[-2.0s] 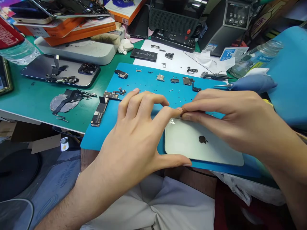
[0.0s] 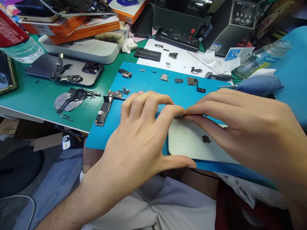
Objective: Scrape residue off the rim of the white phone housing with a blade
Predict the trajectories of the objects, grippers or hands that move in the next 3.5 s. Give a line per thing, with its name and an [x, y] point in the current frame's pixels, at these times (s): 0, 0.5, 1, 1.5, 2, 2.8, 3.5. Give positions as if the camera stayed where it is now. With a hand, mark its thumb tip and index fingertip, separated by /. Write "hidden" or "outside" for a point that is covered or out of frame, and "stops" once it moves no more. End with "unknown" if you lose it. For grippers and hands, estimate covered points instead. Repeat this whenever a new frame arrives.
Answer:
left hand: [193, 166]/[179, 111] [191, 165]/[184, 108] [192, 170]/[184, 104] [196, 166]/[186, 103] [191, 166]/[185, 109] [189, 162]/[184, 109] [194, 162]/[185, 113]

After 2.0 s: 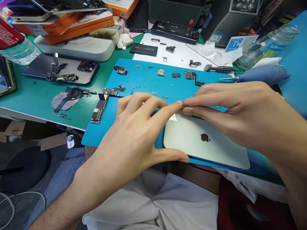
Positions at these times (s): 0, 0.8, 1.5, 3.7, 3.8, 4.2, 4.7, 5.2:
white phone housing: [205, 139] [204, 139] [204, 139] hidden [208, 132] [213, 136] [212, 135] [210, 135]
metal razor blade: [181, 112] [182, 113] [182, 113] [196, 116] [196, 114] [198, 113] [196, 113] [193, 113]
right hand: [186, 105]/[180, 111] [189, 105]/[179, 114] [189, 106]/[181, 112] [213, 114]/[198, 117] [212, 110]/[196, 117] [205, 108]/[195, 119] stops

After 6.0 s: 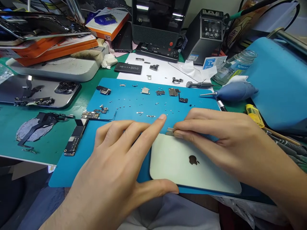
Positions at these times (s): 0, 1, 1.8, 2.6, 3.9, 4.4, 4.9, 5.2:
white phone housing: [194, 162] [191, 161] [189, 162] [192, 163] [192, 163] [195, 173] [192, 171] [189, 169]
metal razor blade: [173, 132] [168, 132] [166, 131] [166, 130] [167, 131] hidden hidden hidden
left hand: [182, 179]/[164, 120] [183, 182]/[164, 119] [182, 184]/[162, 118] [182, 186]/[162, 119] [181, 185]/[164, 119] [185, 191]/[169, 130] [176, 202]/[163, 140] [185, 199]/[160, 129]
right hand: [179, 127]/[173, 134] [175, 131]/[172, 134] [177, 129]/[172, 135] [169, 124]/[164, 134] [173, 129]/[170, 136] [179, 140]/[176, 149] [184, 149]/[170, 145] [186, 142]/[173, 149]

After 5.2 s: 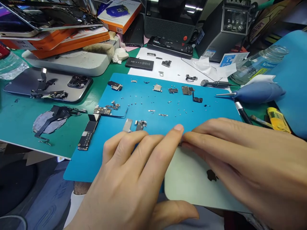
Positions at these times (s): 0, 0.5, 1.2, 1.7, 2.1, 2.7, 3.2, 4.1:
left hand: [204, 208]/[177, 131] [203, 201]/[177, 129] [206, 204]/[177, 130] [197, 185]/[187, 126] [204, 204]/[177, 129] [206, 208]/[176, 126] [207, 209]/[179, 126] [204, 207]/[177, 127]
right hand: [206, 147]/[187, 152] [192, 139]/[182, 148] [184, 134]/[175, 144] [185, 132]/[176, 143] [188, 136]/[180, 144] [190, 137]/[184, 148] [181, 133]/[175, 144] [189, 141]/[179, 144]

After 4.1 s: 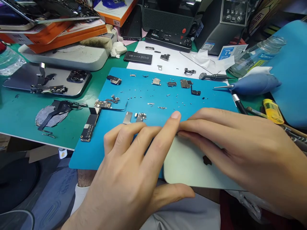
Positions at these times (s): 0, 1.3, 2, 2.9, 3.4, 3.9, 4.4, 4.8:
white phone housing: [207, 162] [211, 164] [212, 165] [210, 162] stops
metal razor blade: hidden [177, 131] [177, 131] [177, 131] [177, 131] [178, 131] [188, 134] [189, 132]
left hand: [201, 187]/[175, 116] [200, 187]/[174, 117] [200, 190]/[176, 117] [200, 183]/[173, 116] [199, 183]/[174, 115] [195, 182]/[173, 116] [188, 175]/[174, 119] [195, 171]/[184, 116]
right hand: [187, 130]/[178, 134] [179, 122]/[175, 133] [177, 123]/[176, 136] [178, 122]/[173, 126] [177, 123]/[173, 129] [186, 128]/[178, 134] [207, 142]/[190, 137] [199, 125]/[189, 133]

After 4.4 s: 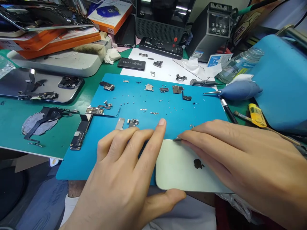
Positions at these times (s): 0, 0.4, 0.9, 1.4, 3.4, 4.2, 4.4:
metal razor blade: [178, 139] [179, 137] [180, 140] [183, 138] [201, 145] [195, 144] [187, 142]
left hand: [178, 181]/[164, 124] [185, 176]/[174, 122] [179, 180]/[163, 124] [181, 184]/[164, 126] unknown
right hand: [195, 147]/[181, 141] [188, 130]/[179, 138] [196, 141]/[184, 142] [193, 133]/[183, 140] [214, 157]/[201, 141] [220, 150]/[198, 144] [210, 142]/[189, 143]

